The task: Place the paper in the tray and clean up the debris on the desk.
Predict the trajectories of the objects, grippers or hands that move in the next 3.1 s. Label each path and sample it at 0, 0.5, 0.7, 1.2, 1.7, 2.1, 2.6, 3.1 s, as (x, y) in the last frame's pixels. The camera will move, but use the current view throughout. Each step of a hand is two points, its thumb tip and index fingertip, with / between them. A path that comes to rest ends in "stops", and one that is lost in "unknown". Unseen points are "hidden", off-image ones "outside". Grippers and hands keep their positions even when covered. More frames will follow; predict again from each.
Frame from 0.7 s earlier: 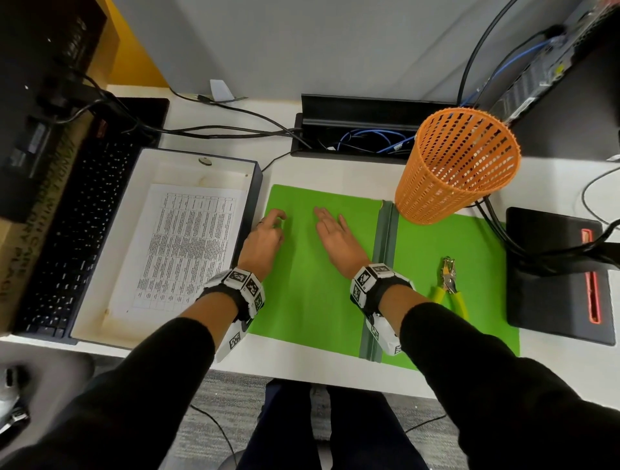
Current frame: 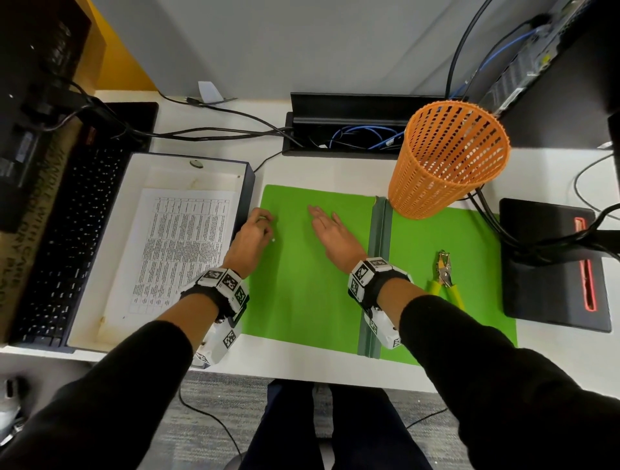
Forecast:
left hand: (268, 234)/(270, 237) (271, 243)/(271, 241) (267, 240)/(272, 236) (263, 233)/(272, 230) (288, 150)/(293, 147) (452, 97)/(440, 104) (460, 130)/(464, 117) (460, 128)/(468, 113)
right hand: (340, 238)/(312, 215) (339, 239)/(312, 215) (338, 238)/(311, 216) (339, 238)/(312, 214) (332, 176)/(322, 156) (484, 109)/(478, 105) (492, 146)/(500, 130) (502, 127)/(489, 130)

